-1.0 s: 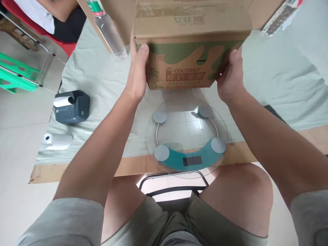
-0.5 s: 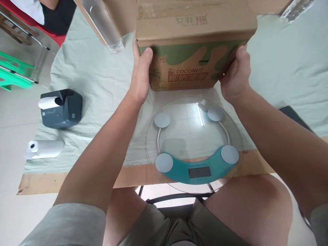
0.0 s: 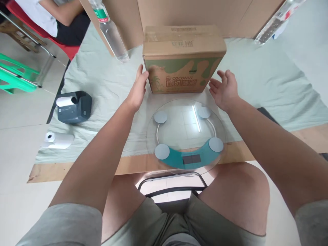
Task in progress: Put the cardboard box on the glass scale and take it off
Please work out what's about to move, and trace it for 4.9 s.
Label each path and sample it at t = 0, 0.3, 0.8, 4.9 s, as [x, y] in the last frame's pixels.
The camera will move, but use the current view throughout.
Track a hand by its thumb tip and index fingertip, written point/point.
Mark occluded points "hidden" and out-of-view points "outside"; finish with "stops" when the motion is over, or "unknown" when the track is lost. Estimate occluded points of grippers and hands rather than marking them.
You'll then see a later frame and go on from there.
brown cardboard box with green coconut print: [182, 59] [182, 59] [182, 59] [215, 124]
right hand: [226, 67]/[215, 73] [266, 104]/[260, 122] [245, 124]/[251, 141] unknown

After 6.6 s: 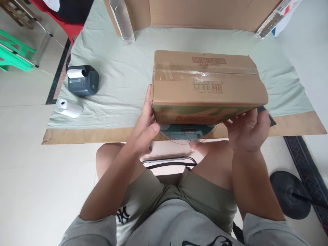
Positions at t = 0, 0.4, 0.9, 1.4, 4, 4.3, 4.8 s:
brown cardboard box with green coconut print: [207, 87] [196, 27] [186, 40] [185, 41] [210, 82] [209, 96] [207, 95]
left hand: [157, 128]/[161, 88] [155, 38]/[160, 14] unknown
right hand: [269, 106]/[234, 106] [253, 27]/[227, 38] [222, 38]/[207, 45] [215, 42]/[207, 46] [244, 109]/[243, 95] [243, 120]/[238, 108] unknown

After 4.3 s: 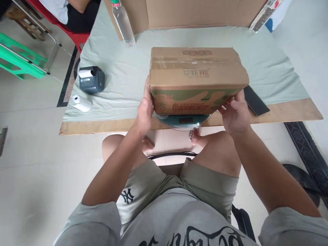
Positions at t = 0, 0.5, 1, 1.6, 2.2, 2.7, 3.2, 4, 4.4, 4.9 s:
brown cardboard box with green coconut print: [196, 80] [196, 81] [196, 75] [196, 76] [195, 70] [193, 68] [186, 12] [178, 40] [178, 37] [178, 36]
left hand: [141, 98]/[167, 83] [141, 92]/[150, 75] [149, 105]/[154, 88] [148, 105]/[157, 96] [145, 98]/[157, 84] [160, 103]/[164, 79] unknown

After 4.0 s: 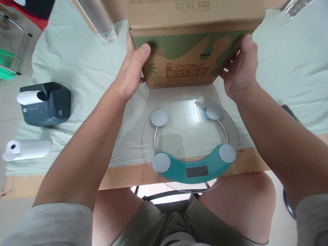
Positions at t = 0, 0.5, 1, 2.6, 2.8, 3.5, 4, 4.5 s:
brown cardboard box with green coconut print: [191, 40] [191, 34] [198, 38] [232, 1] [244, 84] [214, 133] [211, 122] [211, 122]
left hand: [151, 45]/[147, 49] [146, 49]/[144, 40] [99, 161]/[77, 179] unknown
right hand: [242, 35]/[225, 37] [234, 50]/[228, 39] [295, 149]/[288, 165] unknown

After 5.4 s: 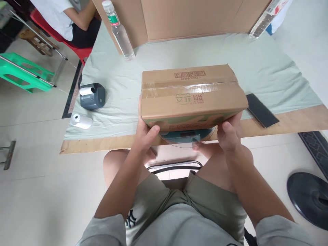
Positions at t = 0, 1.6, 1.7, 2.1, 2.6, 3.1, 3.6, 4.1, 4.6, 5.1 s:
brown cardboard box with green coconut print: [191, 98] [175, 46] [176, 47] [176, 47] [176, 47] [176, 44] [189, 47] [193, 98] [193, 98] [193, 90]
left hand: [156, 128]/[154, 102] [147, 55]/[151, 53] [148, 67]/[148, 66] [135, 104]/[126, 110] [136, 96]/[129, 102] [152, 46]/[147, 36] [145, 43]/[142, 35] [145, 108]/[145, 84] [144, 115]/[143, 91] [148, 121]/[150, 101]
right hand: [221, 123]/[221, 104] [195, 63]/[198, 50] unknown

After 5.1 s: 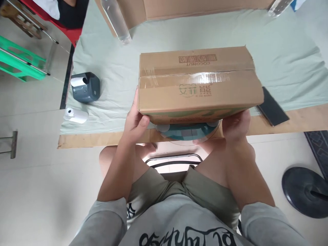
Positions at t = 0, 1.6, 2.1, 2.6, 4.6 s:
brown cardboard box with green coconut print: [198, 85] [186, 21] [181, 37] [182, 34] [179, 32]
left hand: [145, 121]/[147, 96] [137, 5]/outside [150, 31]/[153, 30] unknown
right hand: [245, 107]/[229, 99] [247, 0]/[227, 3] [217, 26]/[208, 25] [211, 37]/[213, 22] unknown

